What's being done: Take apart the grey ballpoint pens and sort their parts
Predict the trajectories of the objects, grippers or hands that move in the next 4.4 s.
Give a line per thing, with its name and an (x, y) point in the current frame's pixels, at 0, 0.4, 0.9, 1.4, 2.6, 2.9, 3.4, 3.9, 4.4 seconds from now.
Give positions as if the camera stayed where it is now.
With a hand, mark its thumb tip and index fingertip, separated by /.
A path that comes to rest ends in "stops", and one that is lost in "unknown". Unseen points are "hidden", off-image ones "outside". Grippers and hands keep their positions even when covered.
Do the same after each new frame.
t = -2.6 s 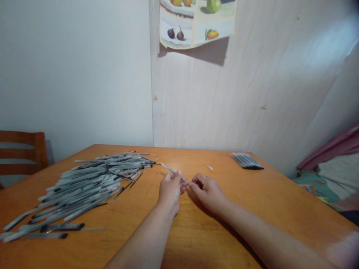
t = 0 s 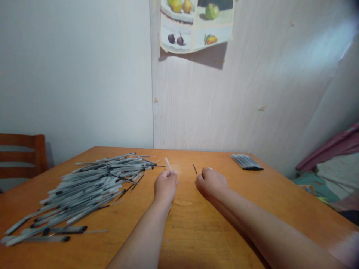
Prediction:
translucent grey pen barrel: (170, 169) (175, 171) (173, 177) (174, 178) (175, 179) (175, 179) (175, 182) stops
left hand: (176, 171)/(176, 178) (178, 178)/(174, 174) (174, 183)/(172, 182) (174, 183)/(172, 182) (180, 183)/(173, 183) (180, 182)/(173, 183) (178, 178)/(170, 177) (171, 174)/(168, 172) (136, 183)/(137, 181)
right hand: (201, 176)/(203, 179) (199, 195)/(203, 200) (200, 196)/(202, 201) (200, 195)/(202, 201) (200, 195)/(203, 201) (200, 195)/(203, 200) (200, 190)/(202, 196) stops

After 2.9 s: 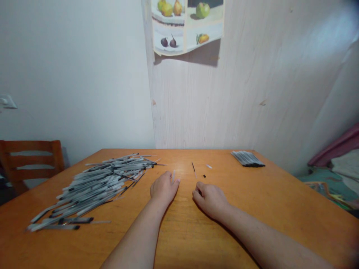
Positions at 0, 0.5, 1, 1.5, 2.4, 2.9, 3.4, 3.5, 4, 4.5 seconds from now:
left hand: (178, 180)/(172, 181) (175, 176)/(169, 175) (168, 172)/(166, 170) (135, 181)/(137, 179) (91, 192)/(98, 185) (89, 188)/(96, 182) (91, 183)/(98, 179) (91, 183)/(99, 180) (93, 182)/(100, 179) (96, 182)/(103, 179)

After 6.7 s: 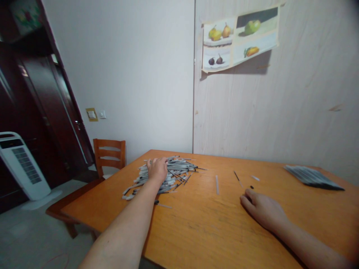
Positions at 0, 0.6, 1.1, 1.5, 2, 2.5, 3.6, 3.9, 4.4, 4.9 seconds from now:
grey ballpoint pen barrel: hidden (195, 165) (223, 174) (227, 177) (232, 179) (244, 182) (248, 188) (247, 188) stops
small black pen end plug: hidden (190, 151) (214, 158) (217, 164) (225, 160) (255, 175) (260, 184) (258, 185) (258, 185) (257, 188)
clear conical pen tip: hidden (200, 180) (232, 190) (237, 192) (240, 199) hidden hidden hidden hidden hidden
left hand: (166, 163)/(168, 163) (193, 154)/(192, 156) (218, 162)/(216, 163) (221, 167)/(219, 169) (232, 171)/(231, 170) (249, 184)/(253, 185) (252, 190)/(256, 194) (249, 191)/(251, 199) (247, 190)/(247, 198) (245, 190)/(245, 198)
right hand: (242, 197)/(249, 205) (242, 196)/(248, 203) (244, 193)/(246, 200) (240, 191)/(241, 199) (242, 190)/(245, 201) (265, 174)/(261, 182) (261, 180)/(267, 192) (259, 184)/(261, 192) (260, 179)/(262, 194) (256, 187)/(258, 191)

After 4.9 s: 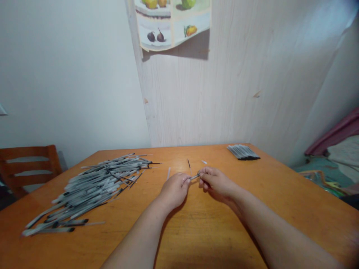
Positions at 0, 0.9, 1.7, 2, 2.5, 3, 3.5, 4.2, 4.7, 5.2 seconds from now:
grey ballpoint pen barrel: (190, 179) (189, 179) (188, 180) (185, 178) (185, 178) (185, 177) (183, 174) (177, 174) (182, 169) (182, 169)
clear conical pen tip: hidden hidden hidden hidden hidden hidden hidden (183, 190) (188, 182) (188, 185)
left hand: (190, 180)/(191, 187) (190, 181)/(191, 186) (190, 180)/(190, 187) (186, 178)/(189, 184) (186, 178)/(187, 185) (186, 178)/(187, 184) (185, 175)/(188, 179) (176, 167)/(176, 166) (182, 167)/(184, 166) (183, 165)/(184, 168)
right hand: (198, 174)/(200, 177) (200, 175)/(200, 176) (201, 173)/(203, 174) (204, 174)/(205, 173) (204, 176)/(202, 175) (203, 175)/(202, 175) (204, 175)/(204, 174) (188, 179)/(189, 187) (186, 181)/(185, 189) (186, 180)/(182, 190)

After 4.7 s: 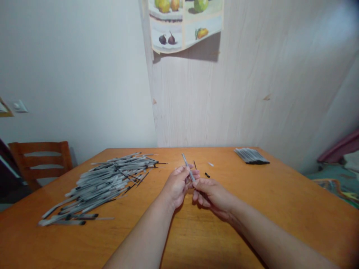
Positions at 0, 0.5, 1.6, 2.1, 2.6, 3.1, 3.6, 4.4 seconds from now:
grey ballpoint pen barrel: (189, 170) (189, 169) (176, 167) (173, 167) (170, 166) (170, 167) (171, 167) (180, 169)
clear conical pen tip: (195, 183) (195, 186) (187, 187) (195, 180) (222, 164) (218, 166) stops
left hand: (189, 167)/(191, 167) (190, 166)/(192, 169) (177, 162)/(178, 166) (174, 164)/(175, 166) (171, 164)/(173, 165) (172, 164)/(172, 165) (172, 165)/(173, 166) (181, 166)/(183, 166)
right hand: (193, 182)/(192, 190) (194, 181)/(189, 191) (185, 190)/(185, 197) (195, 182)/(196, 184) (221, 167)/(221, 172) (219, 168)/(221, 173) (218, 166)/(219, 171) (221, 157)/(218, 159)

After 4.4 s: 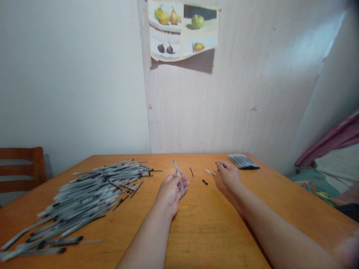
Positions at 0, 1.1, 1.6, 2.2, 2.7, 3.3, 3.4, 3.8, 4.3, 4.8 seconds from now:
grey ballpoint pen barrel: (179, 176) (180, 170) (174, 171) (160, 171) (155, 171) (158, 172) (158, 172) (160, 172) (160, 173) (164, 172)
thin black ink refill: hidden hidden (188, 179) (186, 179) (197, 169) (192, 174) stops
left hand: (180, 174)/(182, 174) (184, 170)/(183, 171) (178, 168)/(178, 172) (163, 166)/(163, 169) (157, 164)/(158, 170) (158, 165)/(160, 170) (159, 166)/(160, 170) (162, 165)/(163, 170) (163, 166)/(163, 171) (168, 168)/(168, 173)
right hand: (218, 164)/(214, 166) (195, 170)/(196, 171) (187, 180)/(187, 182) (199, 185)/(199, 186) (203, 180)/(206, 182) (196, 181)/(199, 184) (195, 181)/(198, 183) (192, 181)/(195, 181) (194, 178)/(196, 179) (200, 172)/(201, 177)

